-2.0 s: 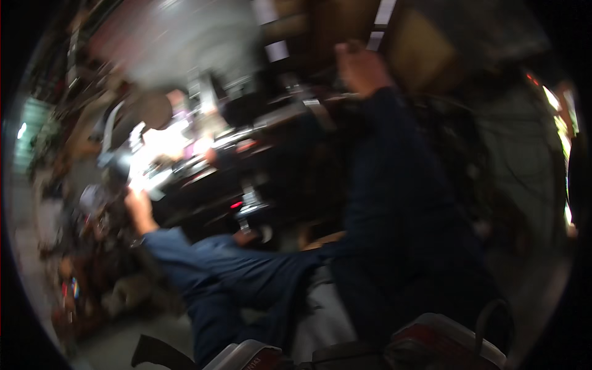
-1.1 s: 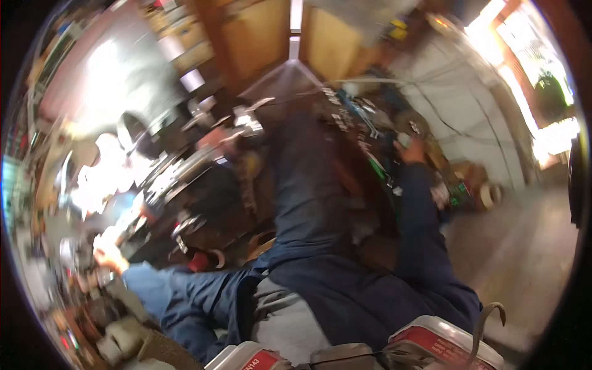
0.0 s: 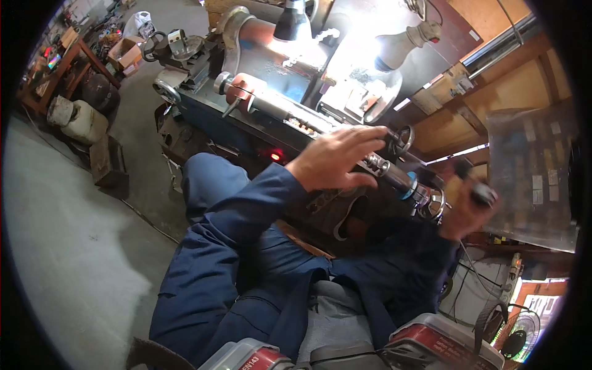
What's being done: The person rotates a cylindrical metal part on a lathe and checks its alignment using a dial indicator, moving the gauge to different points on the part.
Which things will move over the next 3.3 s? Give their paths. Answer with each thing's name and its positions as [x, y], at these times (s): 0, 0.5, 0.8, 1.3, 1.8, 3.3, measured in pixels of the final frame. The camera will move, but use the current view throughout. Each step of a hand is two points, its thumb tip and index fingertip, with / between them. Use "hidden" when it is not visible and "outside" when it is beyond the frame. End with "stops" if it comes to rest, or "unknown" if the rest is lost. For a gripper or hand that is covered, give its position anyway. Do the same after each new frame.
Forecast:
dial indicator with red arm and magnetic base: [478, 191] [318, 82] [320, 87] [321, 87] [316, 85] [296, 83]
left hand: [373, 181]/[379, 141] [267, 102]/[270, 81] [267, 99]/[276, 76] [268, 97]/[280, 92] [297, 70]/[298, 52] [297, 58]/[294, 51]
right hand: [468, 176]/[486, 180] [316, 102]/[335, 72] [314, 107]/[340, 80] [318, 104]/[337, 81] [311, 97]/[328, 76] [305, 98]/[313, 75]

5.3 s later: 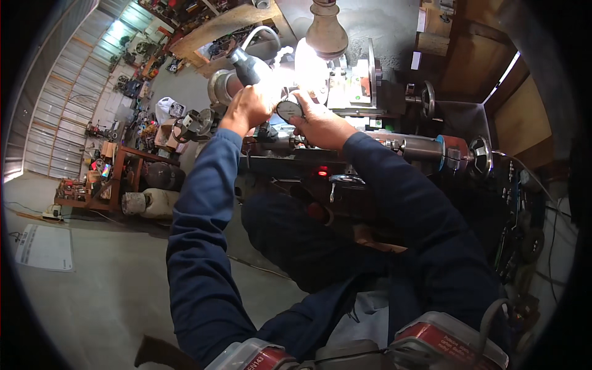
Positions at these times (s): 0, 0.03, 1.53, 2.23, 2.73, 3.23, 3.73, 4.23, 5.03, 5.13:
steel camshaft: [301, 142] [301, 142] [402, 140] [401, 142] [403, 142] [405, 142] [404, 142] [385, 143] stops
left hand: [277, 94]/[276, 90] [276, 92]/[276, 88] [238, 121]/[244, 123] [231, 121]/[240, 126] [231, 124]/[238, 127] [232, 124]/[238, 126] [211, 142]/[215, 141] [308, 147]/[311, 143] stops
right hand: [294, 117]/[294, 93] [294, 116]/[294, 92] [491, 165]/[491, 161] [487, 154]/[485, 152] [504, 137]/[498, 139] [505, 156]/[500, 159] [505, 157]/[500, 162] [492, 171]/[489, 174] [493, 156]/[490, 150] [508, 172]/[508, 163]

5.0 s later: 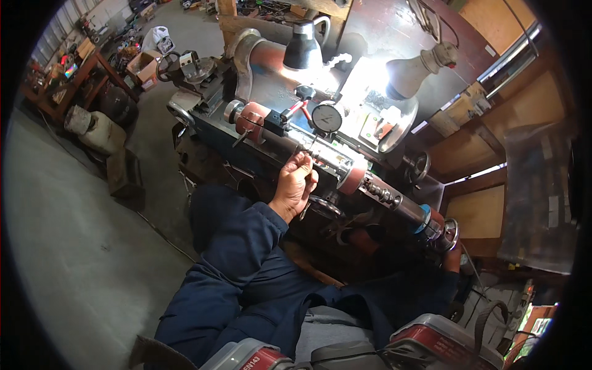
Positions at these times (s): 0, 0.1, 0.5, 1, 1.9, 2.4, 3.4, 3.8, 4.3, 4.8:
steel camshaft: [369, 187] [368, 185] [348, 168] [324, 149] [370, 187] [337, 162] [380, 186] stops
blue and black hand tool: hidden hidden hidden hidden [451, 204] [314, 158] [453, 259] [450, 264] stops
left hand: [311, 157]/[309, 156] [307, 156]/[307, 156] [291, 139]/[304, 146] [279, 128]/[286, 132] [301, 148]/[321, 142] [319, 153]/[327, 150] [320, 151]/[323, 155] [316, 149]/[321, 152] [312, 149]/[317, 152] [308, 146]/[315, 150]
right hand: [450, 235]/[448, 229] [456, 252]/[457, 245] [475, 344]/[477, 342] [434, 321]/[433, 320] [452, 207]/[479, 197] [313, 157]/[309, 147] [466, 240]/[469, 229] [454, 226]/[453, 222] [457, 247]/[453, 247] [447, 229]/[447, 226]

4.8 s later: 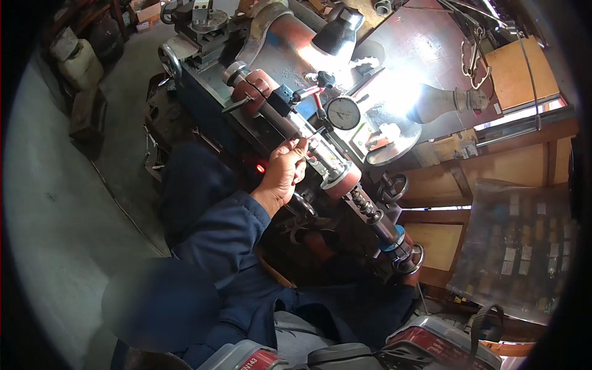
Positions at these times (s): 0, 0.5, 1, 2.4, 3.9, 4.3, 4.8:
steel camshaft: [356, 196] [356, 196] [357, 197] [334, 163] [358, 195] stops
chrome spindle handwheel: [409, 259] [410, 259] [409, 260] [364, 242] [409, 258] stops
blue and black hand tool: [403, 288] [405, 286] hidden [354, 139] hidden [400, 285] hidden
left hand: [304, 136]/[309, 142] [306, 140]/[306, 145] [302, 139]/[296, 149] [308, 142]/[326, 143] [319, 135]/[310, 152] [309, 132]/[302, 149] [306, 142]/[300, 149]
right hand: [407, 252]/[407, 249] [426, 263]/[419, 263] [414, 250]/[415, 248] [348, 134]/[352, 120] [407, 261]/[406, 258] [410, 274]/[410, 271] [424, 250]/[420, 250]

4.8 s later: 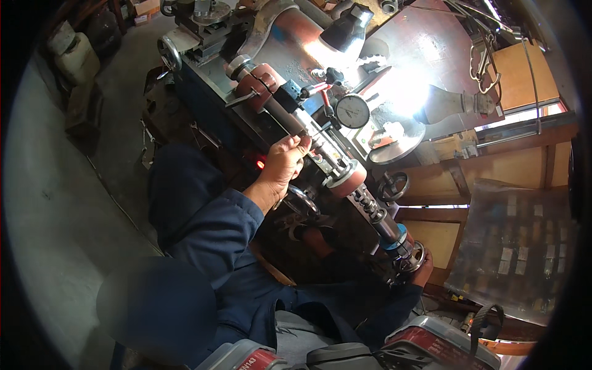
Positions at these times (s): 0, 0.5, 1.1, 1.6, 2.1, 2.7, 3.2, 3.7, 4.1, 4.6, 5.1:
steel camshaft: [361, 194] [361, 195] [361, 194] [362, 196] [361, 195] [332, 161] [359, 194] stops
blue and black hand tool: hidden hidden [405, 279] [426, 265] [461, 237] [349, 148] [415, 277] [409, 282] [405, 284] stops
left hand: [310, 139]/[305, 146] [310, 141]/[305, 143] [308, 143]/[304, 144] [310, 141]/[308, 143] [316, 146]/[316, 144] [315, 153]/[320, 146] [314, 142]/[323, 143] [323, 132]/[321, 146] [311, 134]/[305, 144] [312, 134]/[307, 144] [310, 141]/[310, 145]
right hand: [423, 249]/[419, 248] [400, 257]/[396, 259] [428, 248]/[420, 248] [419, 253]/[420, 250] [471, 246]/[487, 234] [358, 146]/[377, 133] [439, 256]/[441, 249] [403, 259]/[407, 254] [425, 261]/[418, 262] [409, 251]/[404, 253] [426, 264]/[418, 265]

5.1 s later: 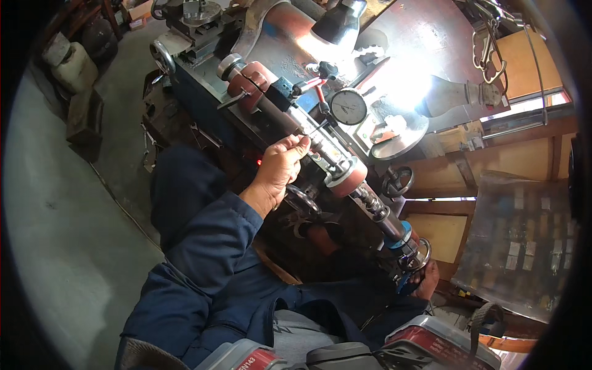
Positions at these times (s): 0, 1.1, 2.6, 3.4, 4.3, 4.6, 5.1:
dial indicator with red arm and magnetic base: [346, 105] [343, 103] [354, 117] [354, 115] [350, 112] [348, 109] [348, 107]
steel camshaft: [361, 193] [325, 153] stops
left hand: [308, 139]/[308, 143] [297, 103]/[298, 76] [292, 114]/[327, 105] [286, 107]/[298, 86] [346, 82]/[345, 76] [339, 84]/[340, 75] [333, 74]/[334, 66]
right hand: [432, 261]/[424, 262] [402, 305]/[406, 306] [337, 136]/[349, 132] [339, 132]/[354, 129] [335, 130]/[360, 115] [339, 124]/[354, 112] [345, 120]/[356, 110]

